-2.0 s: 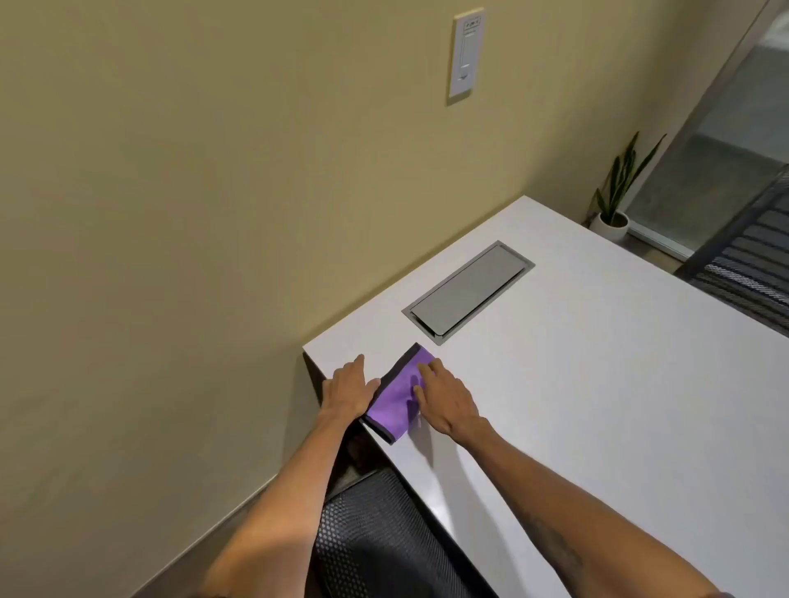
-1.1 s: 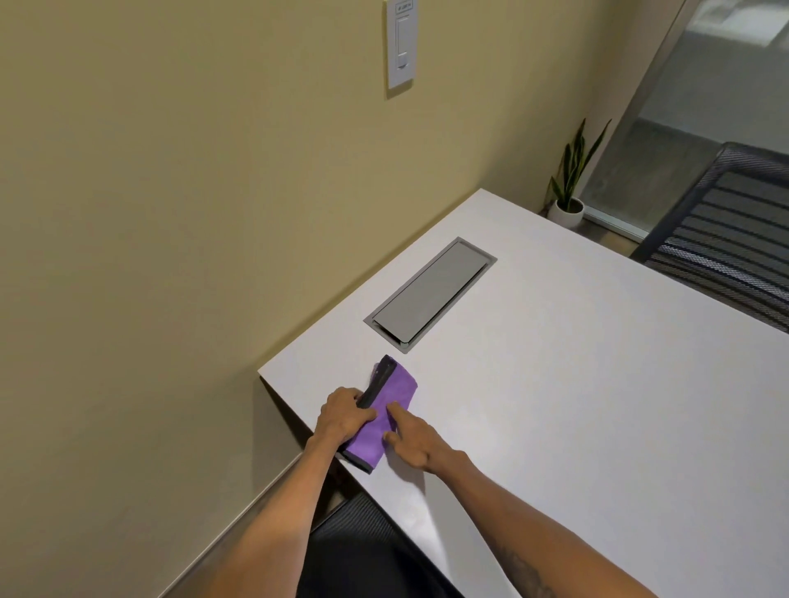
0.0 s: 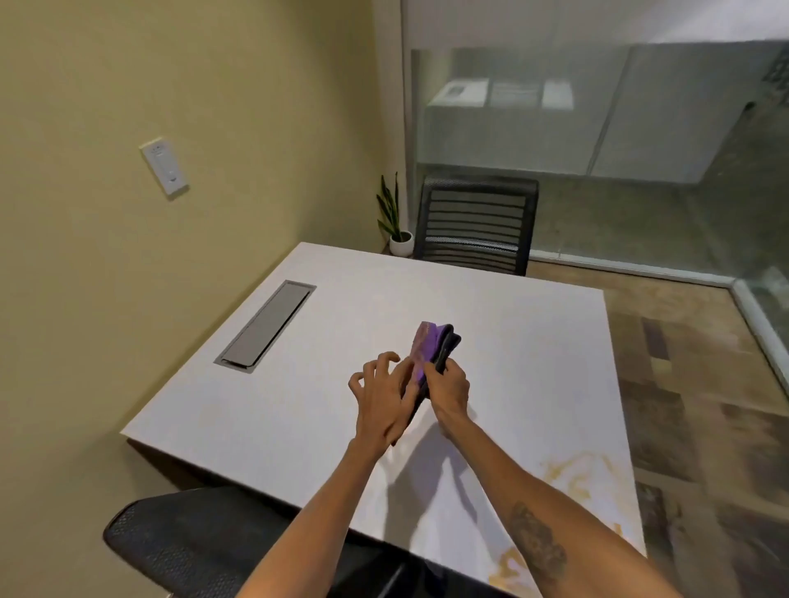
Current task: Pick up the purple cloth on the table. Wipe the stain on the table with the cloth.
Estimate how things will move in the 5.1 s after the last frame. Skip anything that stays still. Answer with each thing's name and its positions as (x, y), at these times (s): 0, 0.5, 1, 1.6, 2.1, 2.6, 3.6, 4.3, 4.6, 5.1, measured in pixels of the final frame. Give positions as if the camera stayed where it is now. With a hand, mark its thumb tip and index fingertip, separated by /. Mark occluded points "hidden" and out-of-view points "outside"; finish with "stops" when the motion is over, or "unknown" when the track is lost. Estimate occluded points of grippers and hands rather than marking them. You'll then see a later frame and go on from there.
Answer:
purple cloth with black trim: (427, 366) (585, 462) (661, 531) (630, 475) (612, 467) (609, 466) (613, 498) (616, 574) (615, 525) (599, 443)
left hand: (409, 376)/(415, 360) (537, 470)/(528, 468) (527, 481)/(529, 483) (504, 485)/(497, 453) (492, 488)/(488, 459) (482, 498)/(477, 460) (485, 483)/(480, 454) (487, 487)/(480, 456) (481, 485)/(482, 459) (471, 480)/(469, 452)
right hand: (424, 363)/(424, 367) (592, 451)/(596, 456) (661, 514)/(677, 529) (631, 464)/(639, 465) (611, 455)/(614, 440) (598, 455)/(609, 432) (602, 481)/(607, 451) (598, 535)/(627, 520) (602, 497)/(626, 479) (584, 418)/(597, 404)

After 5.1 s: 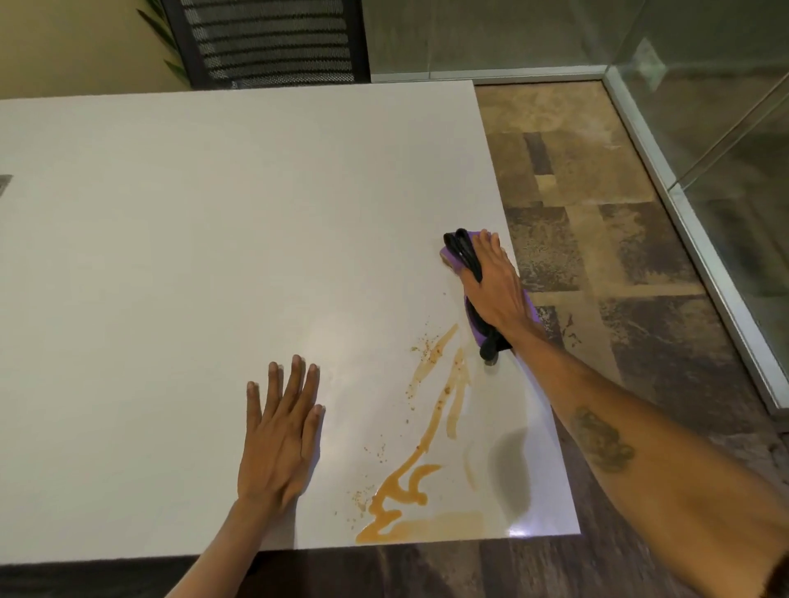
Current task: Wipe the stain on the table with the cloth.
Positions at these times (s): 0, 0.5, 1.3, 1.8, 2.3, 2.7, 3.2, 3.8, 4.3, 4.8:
purple cloth with black trim: (485, 292) (454, 339) (504, 484) (476, 455) (440, 336) (425, 331) (397, 429) (388, 523) (435, 511) (377, 536)
left hand: (315, 409)/(307, 368) (313, 409)/(307, 368) (309, 436)/(308, 390) (303, 437)/(283, 392) (299, 434)/(279, 391) (289, 428)/(274, 388) (282, 432)/(272, 392) stops
right hand: (462, 266)/(478, 239) (432, 334)/(421, 292) (479, 462)/(483, 409) (455, 414)/(492, 384) (413, 305)/(439, 277) (406, 317)/(401, 280) (376, 427)/(355, 382) (356, 537)/(331, 489) (411, 504)/(373, 473) (338, 552)/(307, 522)

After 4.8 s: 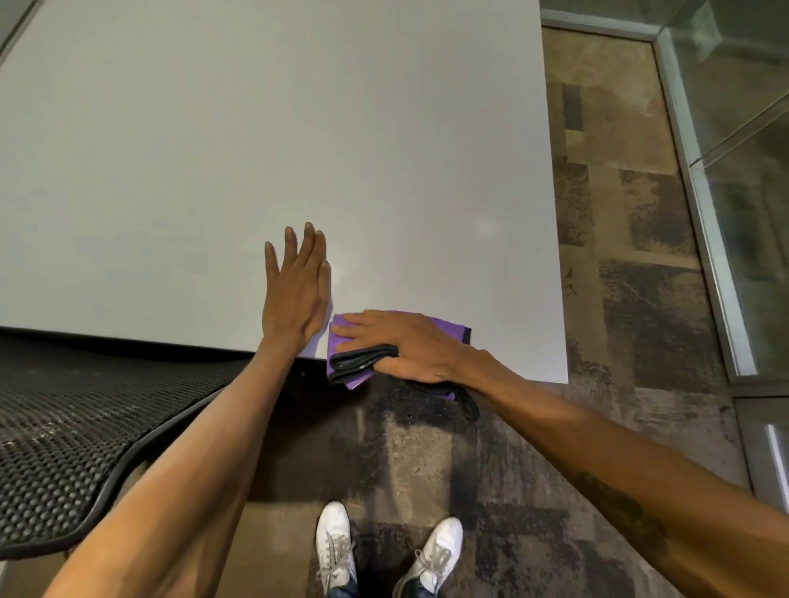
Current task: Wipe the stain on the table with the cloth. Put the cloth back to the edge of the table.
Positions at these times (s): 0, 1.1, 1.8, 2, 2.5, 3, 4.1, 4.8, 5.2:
purple cloth with black trim: (398, 353) (495, 387) (435, 382) (477, 385) (570, 397) (646, 417) (574, 230) (580, 341) (583, 399)
left hand: (318, 265)/(313, 236) (323, 275)/(319, 249) (327, 280)/(316, 247) (328, 280)/(317, 247) (326, 280)/(320, 253) (339, 262)/(326, 255) (384, 265)/(350, 238) (387, 269)/(349, 243) (386, 272)/(348, 246)
right hand: (364, 359)/(338, 334) (462, 395)/(433, 374) (417, 385)/(383, 362) (457, 386)/(428, 368) (540, 397)/(515, 380) (646, 394)/(643, 360) (585, 219)/(561, 219) (594, 325)/(567, 323) (607, 373)/(585, 370)

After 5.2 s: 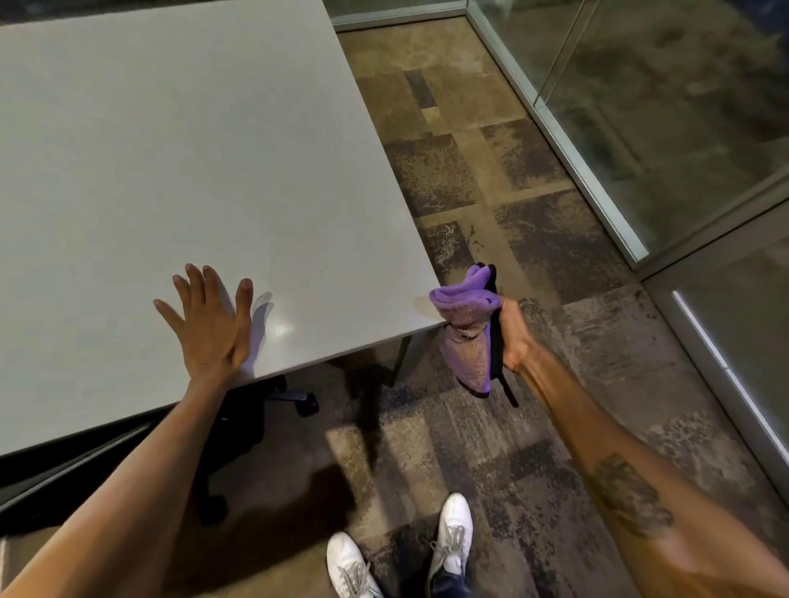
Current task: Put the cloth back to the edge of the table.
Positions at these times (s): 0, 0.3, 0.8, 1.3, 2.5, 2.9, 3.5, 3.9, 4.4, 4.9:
purple cloth with black trim: (471, 325) (422, 385) (428, 297) (384, 279) (400, 288) (391, 251) (339, 200) (358, 283) (293, 292) (259, 361)
left hand: (241, 283)/(205, 275) (237, 294)/(209, 284) (226, 310)/(210, 285) (221, 312)/(211, 285) (210, 308)/(183, 278) (207, 308)/(178, 283) (203, 306)/(182, 279) (197, 311)/(181, 282) (181, 318)/(160, 296) (186, 363)/(163, 334)
right hand: (481, 295)/(462, 300) (434, 358)/(421, 365) (438, 276)/(432, 271) (403, 253)/(393, 241) (401, 259)/(417, 248) (390, 215)/(413, 213) (318, 180)/(315, 184) (332, 256)/(327, 238) (270, 263)/(279, 241) (232, 338)/(223, 336)

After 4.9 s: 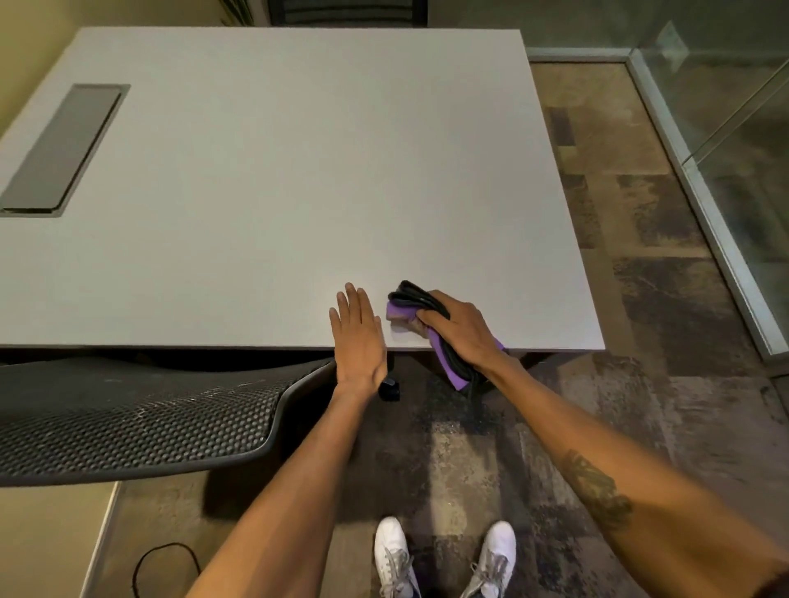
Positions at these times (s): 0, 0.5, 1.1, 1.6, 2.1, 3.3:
purple cloth with black trim: (439, 334) (462, 338) (414, 251) (236, 168) (12, 163) outside
left hand: (371, 319)/(357, 291) (371, 326)/(363, 310) (424, 221)/(395, 213) (228, 174)/(221, 178) outside outside
right hand: (424, 309)/(415, 306) (465, 307)/(457, 298) (410, 206)/(419, 205) (229, 129)/(246, 124) (88, 188)/(89, 191) outside/(4, 265)

